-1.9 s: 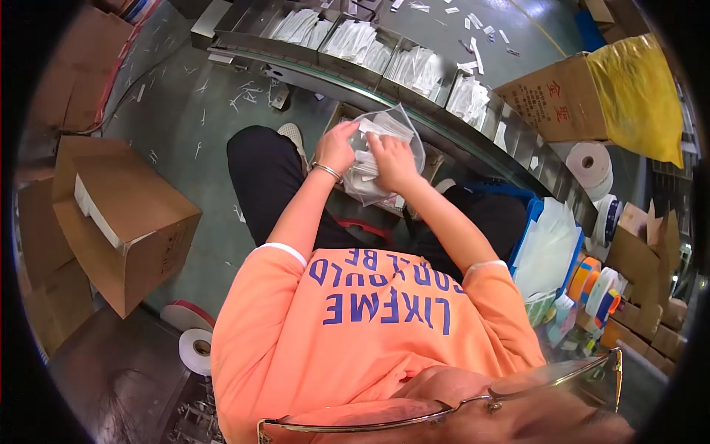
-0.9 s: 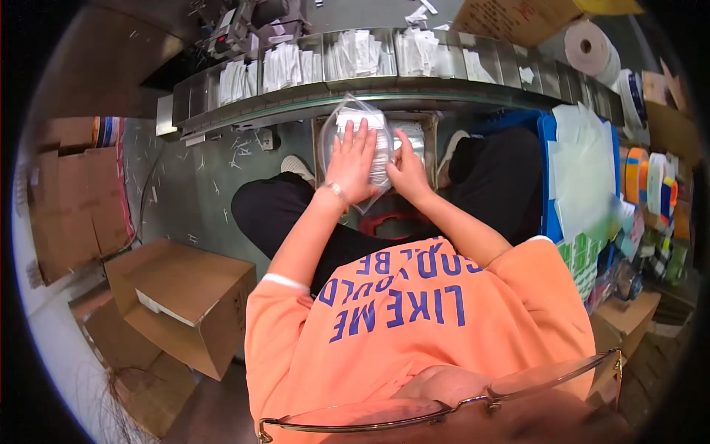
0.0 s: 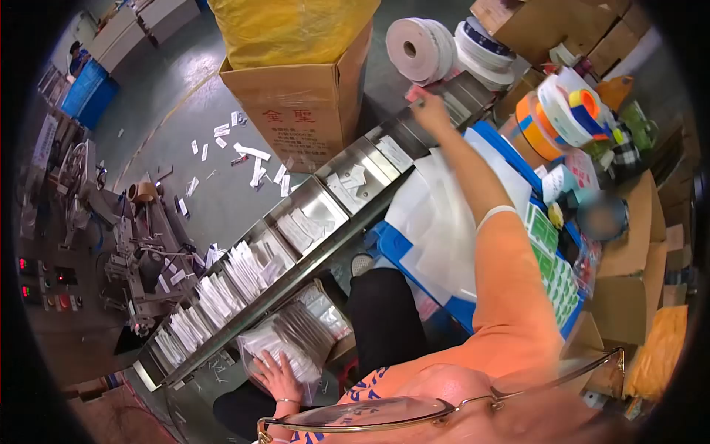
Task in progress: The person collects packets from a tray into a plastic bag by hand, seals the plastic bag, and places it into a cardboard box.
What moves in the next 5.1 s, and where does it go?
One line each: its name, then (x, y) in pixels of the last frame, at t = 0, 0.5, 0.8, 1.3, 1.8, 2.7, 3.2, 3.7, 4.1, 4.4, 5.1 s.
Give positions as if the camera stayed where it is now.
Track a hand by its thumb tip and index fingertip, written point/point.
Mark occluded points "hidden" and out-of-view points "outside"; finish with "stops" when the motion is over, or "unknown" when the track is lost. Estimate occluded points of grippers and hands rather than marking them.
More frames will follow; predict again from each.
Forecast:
clear zip bag of white packets: (286, 350) (287, 340) (286, 339) (287, 335) (287, 335) (283, 348) (279, 353) (278, 370) (279, 362) (268, 372) (277, 357)
bunch of white packets: hidden (428, 123) (428, 120) (428, 122) (429, 123) (389, 145) (368, 134) (253, 365) hidden hidden hidden
bunch of white packets: hidden hidden hidden hidden hidden hidden hidden (340, 197) (340, 197) (340, 197) (350, 183)
left hand: (287, 377)/(280, 354) (292, 378)/(275, 351) (311, 391)/(272, 365) (304, 378)/(261, 357) (304, 378)/(263, 355) (279, 379)/(247, 359) (266, 383)/(245, 370) (256, 382)/(238, 366) (234, 375)/(242, 363) (251, 381)/(234, 371) (272, 374)/(267, 354)
right hand: (411, 110)/(419, 99) (416, 127)/(428, 130) (414, 106)/(425, 113) (420, 108)/(430, 118) (421, 112)/(427, 115) (371, 145)/(384, 144) (368, 144)/(364, 134) (267, 370)/(256, 361) (258, 358)/(252, 340) (274, 324)/(277, 302) (360, 181)/(360, 172)

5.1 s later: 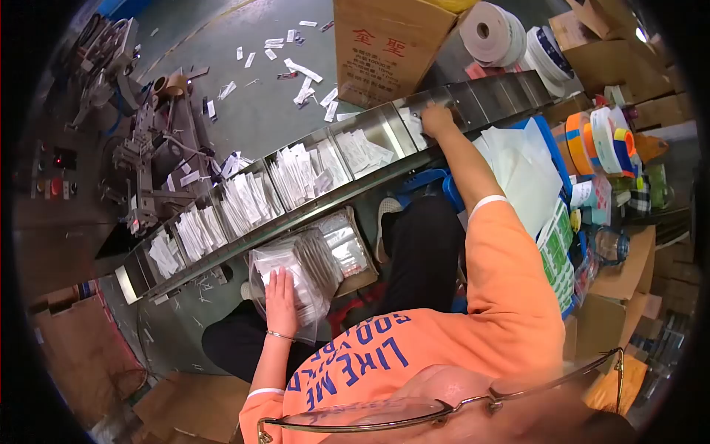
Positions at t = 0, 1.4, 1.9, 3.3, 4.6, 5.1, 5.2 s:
clear zip bag of white packets: (297, 280) (289, 288) (290, 288) (296, 290) (286, 296) stops
bunch of white packets: (415, 124) (358, 152) (361, 146) (275, 283) hidden hidden hidden
left hand: (288, 297)/(289, 274) (249, 293)/(251, 284) (252, 291)/(254, 282) (255, 296)/(262, 283) (269, 293)/(272, 275) (270, 276)/(267, 262) (273, 276)/(267, 259)
right hand: (425, 125)/(426, 118) (338, 135)/(355, 143) (359, 114)/(365, 127) (293, 293)/(282, 278) (313, 315)/(310, 287) (307, 324)/(319, 322) (313, 318)/(325, 318)

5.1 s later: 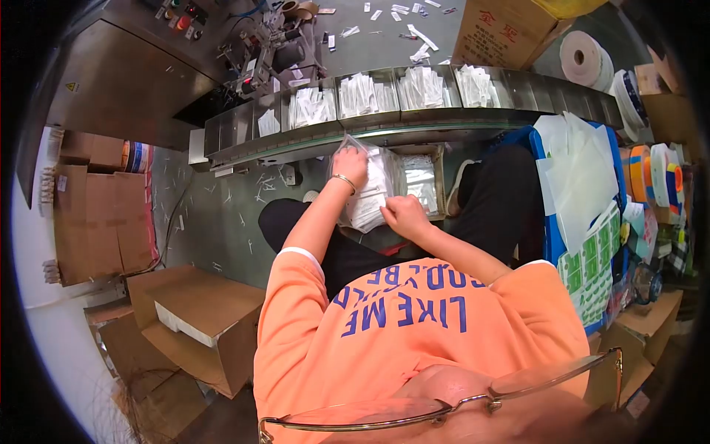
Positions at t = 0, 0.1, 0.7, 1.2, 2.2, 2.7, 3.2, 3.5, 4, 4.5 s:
clear zip bag of white packets: (367, 185) (374, 183) (410, 172) (400, 178) (395, 177) (390, 162) (388, 173) (391, 175) (448, 199) (471, 207)
left hand: (361, 163)/(362, 152) (367, 159)/(367, 144) (407, 212)/(415, 154) (404, 198)/(397, 142) (384, 189)/(351, 162) (399, 186)/(385, 159) (406, 218)/(397, 209) (408, 223)/(408, 211) (370, 180)/(387, 179) (393, 183)/(411, 174)
right hand: (383, 209)/(394, 212) (392, 205)/(402, 209) (436, 190)/(441, 194) (430, 191)/(437, 196) (419, 178)/(431, 154) (401, 183)/(396, 161) (398, 188)/(398, 178) (391, 189)/(401, 188) (517, 181)/(511, 183) (550, 208)/(546, 214)

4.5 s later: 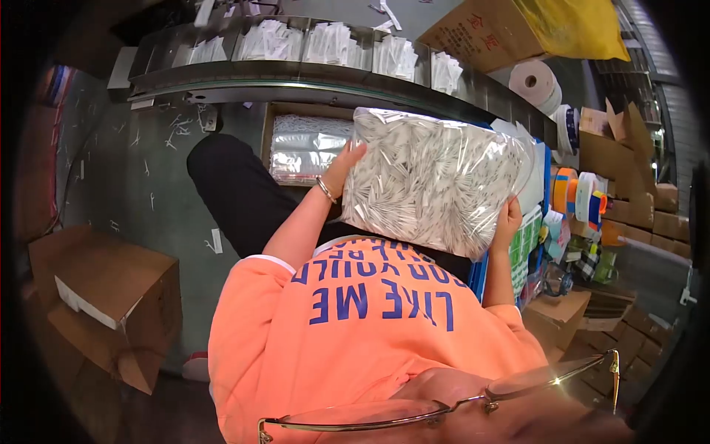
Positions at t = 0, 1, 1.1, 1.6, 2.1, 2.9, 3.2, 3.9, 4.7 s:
clear zip bag of white packets: (433, 183) (434, 192) (438, 190) (444, 196) (445, 197) (428, 194) (422, 188) (418, 187) (414, 188)
left hand: (359, 142)/(372, 138) (314, 120)/(352, 115) (329, 121)/(353, 109) (381, 151)/(392, 150) (386, 158)/(388, 141) (364, 140)/(382, 145) (364, 141)/(384, 149) (368, 140)/(389, 148) (371, 139)/(391, 147)
right hand: (504, 198)/(499, 203) (522, 202)/(534, 195) (519, 213)/(530, 207) (510, 222)/(513, 217) (510, 223)/(514, 218) (512, 224)/(522, 221) (508, 222)/(518, 216) (437, 225)/(425, 189) (422, 236)/(405, 215)

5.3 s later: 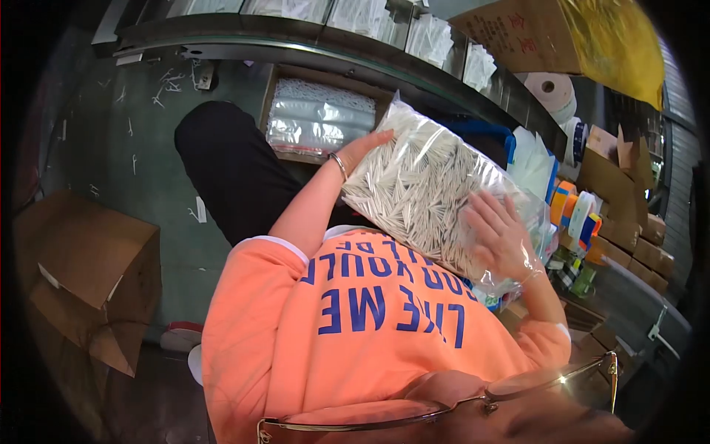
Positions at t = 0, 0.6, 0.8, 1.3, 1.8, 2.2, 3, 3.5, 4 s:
left hand: (392, 132)/(409, 141) (391, 133)/(407, 143) (387, 134)/(397, 143) (387, 133)/(401, 140) (379, 133)/(394, 138) stops
right hand: (474, 247)/(469, 211) (506, 246)/(518, 236) (497, 242)/(510, 233) (502, 239)/(497, 233) (506, 237)/(503, 239) (506, 237)/(503, 245) (514, 240)/(501, 246) (522, 249)/(504, 247) (509, 247)/(506, 252)

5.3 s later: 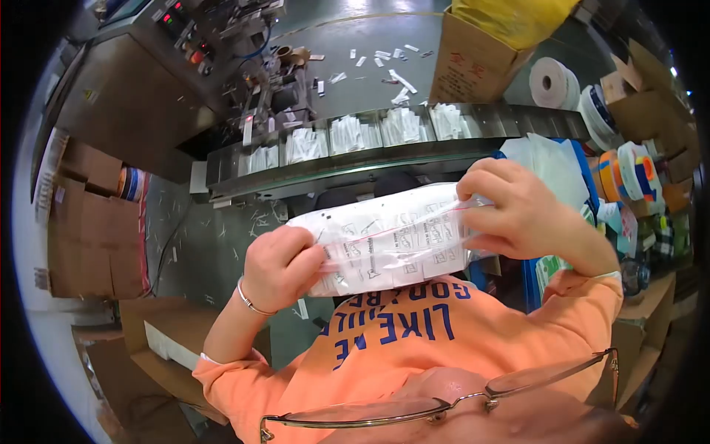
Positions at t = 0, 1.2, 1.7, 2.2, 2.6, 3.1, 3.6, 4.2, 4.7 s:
clear zip bag of white packets: (386, 239) (381, 217) (381, 227) (382, 252) (371, 244) (404, 237) (477, 226) (499, 238) (491, 244)
left hand: (330, 266)/(316, 257) (442, 253)/(465, 217) (321, 238)/(295, 231) (316, 276)/(289, 266) (426, 236)/(403, 208) (461, 217)/(442, 206) (488, 186)/(494, 180) (498, 184)/(502, 182) (498, 180)/(501, 177)
right hand: (472, 249)/(472, 222) (472, 219)/(482, 198) (477, 217)/(490, 204) (472, 210)/(490, 204) (467, 203)/(483, 197) (470, 202)/(476, 198) (494, 186)/(498, 180) (495, 188)/(498, 186) (493, 179)/(498, 181)

